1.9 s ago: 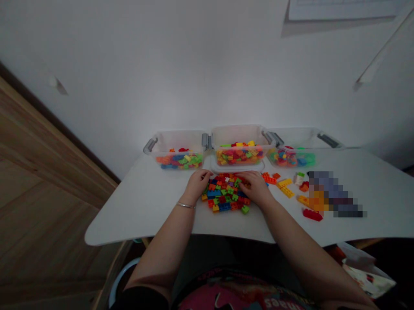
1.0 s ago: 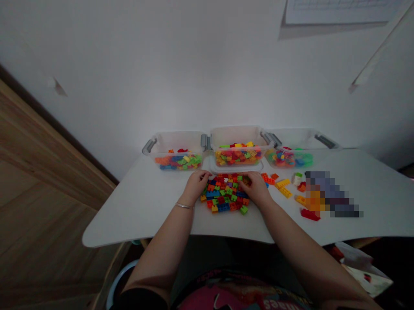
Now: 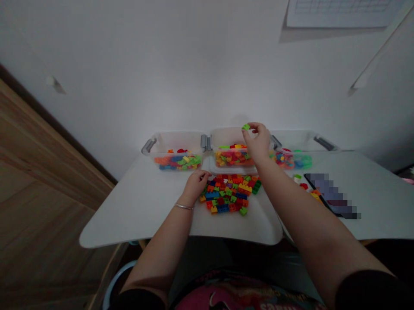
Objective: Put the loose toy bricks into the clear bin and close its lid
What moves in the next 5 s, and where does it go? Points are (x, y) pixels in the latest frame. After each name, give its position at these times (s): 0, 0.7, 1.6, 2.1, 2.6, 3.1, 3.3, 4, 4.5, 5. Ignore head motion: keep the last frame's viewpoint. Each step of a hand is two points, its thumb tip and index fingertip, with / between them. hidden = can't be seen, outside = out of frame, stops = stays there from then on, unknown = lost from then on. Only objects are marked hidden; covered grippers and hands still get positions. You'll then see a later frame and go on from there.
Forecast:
small lime green brick: (248, 177) (248, 177) (248, 177) (248, 178) (258, 166) (246, 129) (234, 140) hidden hidden hidden
right hand: (244, 131)/(247, 127) (241, 140)/(239, 135) (246, 181)/(247, 176) (247, 179)/(248, 175) (259, 169)/(259, 166) (246, 130)/(247, 128) (235, 140)/(237, 139) (244, 142)/(241, 136) (246, 180)/(244, 174) (245, 187)/(244, 183)

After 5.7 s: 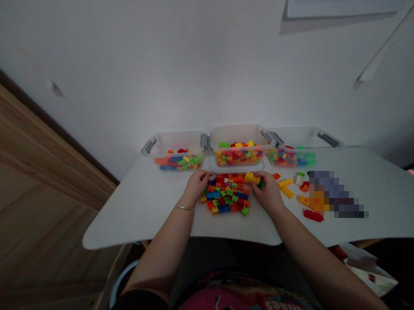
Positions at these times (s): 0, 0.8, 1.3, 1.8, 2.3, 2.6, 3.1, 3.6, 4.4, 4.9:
stepped yellow brick: (252, 178) (249, 130) (240, 141) (240, 141) (240, 141) (240, 141) (240, 141) (240, 141) (240, 141) hidden
small yellow brick: hidden (246, 180) (246, 180) (246, 180) (246, 180) (246, 180) (246, 180) (248, 179) (258, 135) (245, 140)
right hand: (252, 182)/(254, 177) (251, 134)/(254, 127) (248, 138)/(246, 134) (251, 142)/(249, 139) (247, 182)/(243, 177) (247, 182)/(245, 177) (246, 183)/(245, 178) (247, 181)/(246, 178) (257, 139)/(258, 133) (248, 141)/(243, 138)

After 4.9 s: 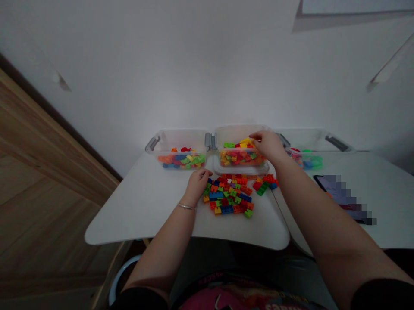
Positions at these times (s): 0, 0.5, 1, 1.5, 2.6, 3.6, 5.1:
small orange brick: hidden hidden hidden (251, 182) (269, 159) (267, 136) hidden
right hand: (254, 141)/(249, 138) (264, 148)/(260, 143) (251, 180)/(251, 176) (252, 182)/(251, 181) (268, 163)/(269, 158) (268, 139)/(266, 136) (252, 187)/(250, 182)

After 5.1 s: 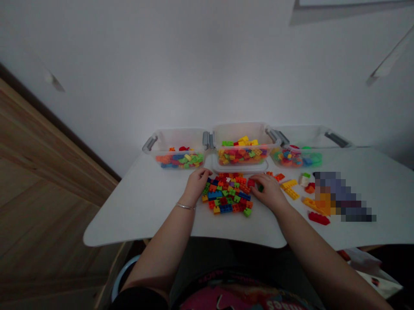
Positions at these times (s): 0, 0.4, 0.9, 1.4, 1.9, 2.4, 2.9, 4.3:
red brick: (251, 183) (251, 180) (252, 175) (264, 133) (246, 137) hidden hidden hidden
handful of yellow, white and red bricks: (295, 186) (295, 186) (295, 186) hidden hidden hidden (294, 183) (276, 178)
right hand: (251, 186)/(249, 181) (249, 182)/(247, 175) (252, 179)/(250, 171) (263, 140)/(266, 132) (245, 139)/(248, 137) (255, 153)/(256, 145) (284, 182)/(300, 173) (266, 177)/(270, 174)

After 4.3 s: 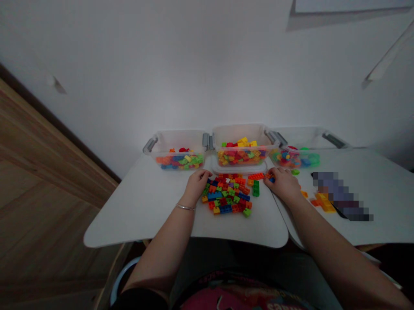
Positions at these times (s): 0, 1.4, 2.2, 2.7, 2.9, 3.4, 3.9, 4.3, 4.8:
handful of yellow, white and red bricks: (274, 178) (254, 187) stops
long amber brick: hidden hidden (289, 189) (281, 181) (279, 174) (239, 177) (244, 178) stops
long red brick: hidden hidden hidden hidden hidden (238, 183) (247, 184) stops
handful of small yellow and orange bricks: hidden hidden hidden hidden hidden (302, 191) (302, 191) (298, 191) (287, 189)
right hand: (265, 177)/(269, 174) (270, 183)/(277, 171) (278, 191)/(286, 179) (274, 180)/(276, 180) (275, 171)/(272, 172) (235, 179)/(235, 175) (265, 178)/(268, 168) (289, 186)/(303, 179) (282, 178)/(290, 169)

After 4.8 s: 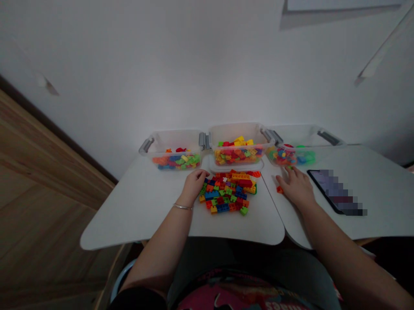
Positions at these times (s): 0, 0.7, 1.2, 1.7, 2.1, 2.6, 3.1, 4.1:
handful of small yellow and orange bricks: (283, 187) (274, 184) (264, 179) (263, 181) (263, 183) stops
small lime green brick: hidden hidden hidden hidden (258, 171) (263, 127) hidden hidden
right hand: (279, 176)/(286, 167) (267, 181)/(272, 172) (263, 175)/(260, 175) unknown

